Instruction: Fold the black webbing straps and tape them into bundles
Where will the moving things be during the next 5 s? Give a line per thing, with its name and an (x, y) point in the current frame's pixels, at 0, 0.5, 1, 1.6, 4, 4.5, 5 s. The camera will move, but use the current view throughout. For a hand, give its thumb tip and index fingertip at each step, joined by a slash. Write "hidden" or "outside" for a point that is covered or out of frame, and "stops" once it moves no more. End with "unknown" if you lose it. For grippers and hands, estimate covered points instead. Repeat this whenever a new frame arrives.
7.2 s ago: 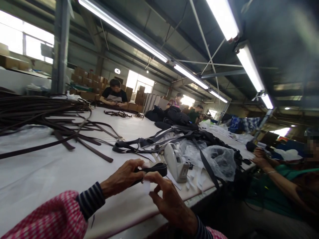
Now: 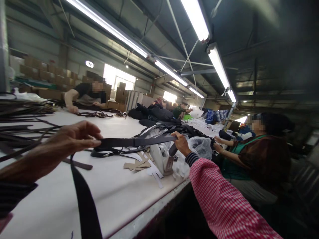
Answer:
black webbing strap with hooks: (107, 143) (67, 149) (27, 170) (17, 180) (108, 175) (110, 175) (107, 176)
left hand: (101, 142)/(101, 136) (59, 150)/(70, 145) unknown
right hand: (174, 141)/(169, 138) (156, 158)/(157, 157) (119, 199)/(116, 198) outside (143, 175)/(139, 176) (142, 175)/(140, 175) (142, 175)/(142, 174)

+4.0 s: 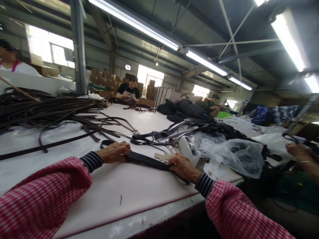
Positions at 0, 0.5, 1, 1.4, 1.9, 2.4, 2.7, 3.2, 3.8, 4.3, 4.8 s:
black webbing strap with hooks: (144, 160) (144, 160) (143, 160) (143, 161) (135, 161) (149, 168) (150, 171) (152, 176) (153, 165) (144, 184) (140, 182)
right hand: (172, 167)/(169, 167) (171, 167)/(169, 167) (171, 167)/(171, 166) (171, 172)/(170, 170) (174, 170)/(167, 163) (169, 174)/(160, 166) (169, 174)/(160, 167) (164, 172)/(158, 168) (173, 175)/(164, 166) (143, 183)/(143, 175) (147, 173)/(147, 174)

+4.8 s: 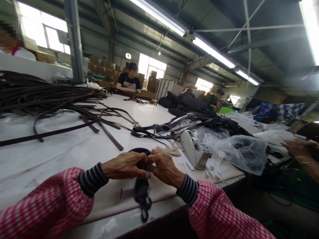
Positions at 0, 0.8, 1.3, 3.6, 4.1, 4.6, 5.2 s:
black webbing strap with hooks: (142, 177) (145, 164) (147, 163) hidden (146, 153) (148, 156) (144, 159)
white paper strip: hidden hidden hidden (213, 166) (214, 137) (158, 162) (157, 168)
left hand: (150, 174)/(143, 169) (135, 168)/(140, 166) (139, 166)/(142, 165) unknown
right hand: (148, 167)/(149, 168) (153, 169)/(150, 158) (153, 169)/(156, 168) (213, 165)/(212, 163) (223, 141)/(224, 143) (160, 166)/(161, 174) (161, 176)/(162, 184)

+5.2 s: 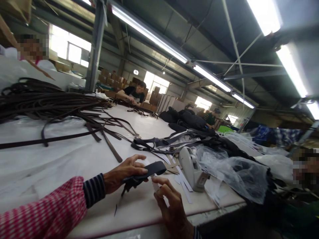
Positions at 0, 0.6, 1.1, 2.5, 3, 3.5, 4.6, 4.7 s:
black webbing strap with hooks: (144, 174) (142, 180) (140, 179) hidden hidden (148, 172) (152, 180) (151, 179)
white paper strip: (155, 185) (146, 174) (145, 178) hidden hidden (153, 172) (151, 180) (150, 178)
left hand: (149, 169)/(147, 158) (144, 180)/(148, 173) (144, 181)/(148, 175) unknown
right hand: (159, 194)/(159, 202) (148, 178)/(149, 182) (145, 176)/(148, 172) unknown

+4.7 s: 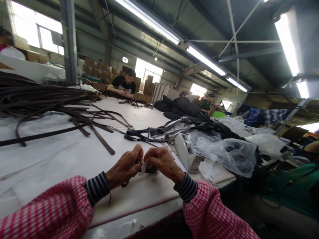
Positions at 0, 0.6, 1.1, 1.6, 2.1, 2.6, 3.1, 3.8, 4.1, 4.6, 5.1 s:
black webbing strap with hooks: (145, 167) (136, 169) (135, 167) (134, 167) (141, 161) (140, 162) (139, 160) (144, 164) (145, 164) stops
white paper strip: (144, 167) (141, 166) (142, 161) (141, 161) (141, 158) (139, 159) (138, 150) (142, 160) (142, 161) (140, 162) (143, 162)
left hand: (141, 166)/(141, 160) (142, 164)/(142, 156) (141, 162)/(141, 154) (140, 162)/(142, 156) (139, 159)/(140, 152) (139, 158)/(138, 149) (140, 158)/(137, 150) (137, 161)/(141, 153) (139, 160)/(142, 154) (141, 161)/(143, 161) (140, 167)/(143, 163)
right hand: (146, 159)/(143, 162) (145, 157)/(145, 160) (144, 165)/(142, 161) (142, 159)/(138, 161) (143, 148)/(142, 148) (139, 155)/(139, 153) (140, 143)/(141, 146) (142, 149)/(145, 154) (142, 149)/(145, 156) (142, 149)/(144, 154) (143, 147)/(146, 153)

